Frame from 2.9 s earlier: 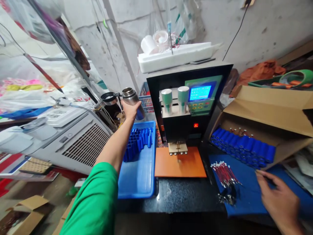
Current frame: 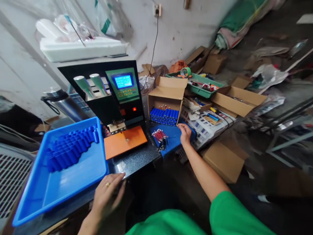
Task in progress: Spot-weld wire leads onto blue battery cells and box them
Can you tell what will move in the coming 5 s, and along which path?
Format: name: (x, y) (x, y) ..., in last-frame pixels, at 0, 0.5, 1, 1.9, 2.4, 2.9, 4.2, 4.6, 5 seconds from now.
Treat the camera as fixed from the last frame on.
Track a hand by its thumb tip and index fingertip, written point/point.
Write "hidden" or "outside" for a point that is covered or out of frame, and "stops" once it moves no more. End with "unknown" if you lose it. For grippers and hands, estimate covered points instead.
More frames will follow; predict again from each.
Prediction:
blue battery cell: hidden hidden hidden hidden hidden hidden hidden (72, 167) (108, 147)
thin wire lead with white connector: hidden hidden (157, 132) (171, 118) (167, 126) (146, 150) (148, 166) (148, 171) (149, 165)
left hand: (122, 183)/(127, 174) (130, 172)/(129, 167) (129, 171)/(128, 167) (128, 171)/(127, 166) (131, 169)/(130, 164) (146, 164)/(145, 161) (78, 167)/(72, 157) (79, 166)/(77, 162) (112, 147)/(108, 143)
right hand: (180, 126)/(178, 125) (170, 128)/(169, 129) (155, 131)/(157, 133) (168, 116)/(170, 120) (165, 123)/(166, 127) (144, 147)/(146, 151) (142, 172)/(144, 175) (143, 175)/(146, 178) (145, 169)/(147, 172)

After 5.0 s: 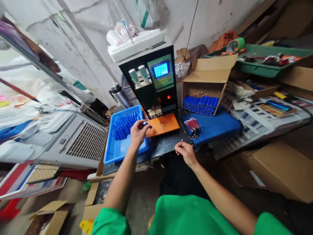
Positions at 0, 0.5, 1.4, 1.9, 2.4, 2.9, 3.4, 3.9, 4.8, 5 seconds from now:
blue battery cell: (146, 125) (157, 120) (158, 120) (157, 119) (158, 120) (158, 120) (165, 126) (160, 127) (160, 120) (160, 121)
thin wire lead with white connector: (179, 144) (179, 132) (161, 117) (160, 116) (160, 116) (162, 117) (170, 129) (166, 128) (164, 123) (164, 123)
left hand: (150, 124)/(146, 122) (162, 121)/(160, 122) (162, 121)/(162, 118) (162, 121)/(162, 120) (162, 121)/(162, 120) (162, 122)/(162, 120) (168, 128)/(165, 122) (159, 130)/(161, 129) (162, 126)/(163, 126) (162, 126)/(162, 127)
right hand: (175, 146)/(177, 150) (178, 131)/(178, 134) (161, 115)/(161, 118) (160, 116)/(160, 118) (160, 116)/(161, 118) (161, 117)/(162, 119) (167, 127)/(169, 128) (162, 124)/(168, 127) (163, 122)/(165, 122) (162, 124)/(164, 125)

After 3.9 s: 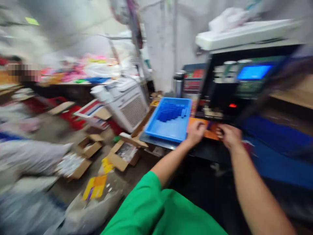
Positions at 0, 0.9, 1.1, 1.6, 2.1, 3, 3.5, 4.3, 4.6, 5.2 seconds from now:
blue battery cell: (208, 125) (208, 118) (207, 119) (207, 117) (205, 121) (206, 118) stops
thin wire lead with white connector: (218, 129) (216, 123) (215, 123) (218, 123) (220, 122) (218, 117) (214, 116) (213, 116) (214, 116) (211, 119)
left hand: (206, 126)/(208, 127) (210, 125)/(209, 126) (210, 125)/(209, 126) (210, 125)/(211, 123) (211, 123)/(211, 118) (210, 121)/(211, 118) (209, 121)/(211, 119) (208, 121)/(210, 119) (208, 121)/(210, 119) (212, 121)/(210, 120)
right hand: (217, 122)/(219, 128) (217, 122)/(216, 123) (214, 123)/(214, 125) (220, 119)/(220, 123) (223, 118)/(222, 122) (219, 116)/(219, 120) (214, 114)/(213, 118) (212, 114)/(212, 118) (212, 114)/(212, 118) (219, 122)/(217, 123)

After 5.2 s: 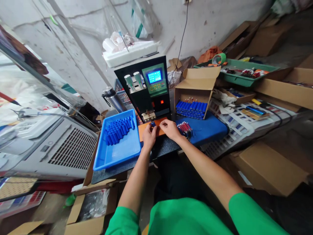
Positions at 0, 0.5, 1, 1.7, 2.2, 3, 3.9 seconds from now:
blue battery cell: (153, 125) (160, 122) (182, 102) (178, 103) stops
left hand: (156, 126)/(156, 125) (163, 123)/(160, 121) (185, 98)/(182, 101) (180, 101)/(178, 102) (170, 138)/(170, 139) (167, 143)/(168, 143) (166, 142)/(167, 143)
right hand: (161, 124)/(160, 126) (193, 118)/(191, 119) (198, 119)/(196, 121) (198, 119)/(195, 121) (198, 119)/(196, 120) (187, 120)/(190, 122) (188, 116)/(189, 118)

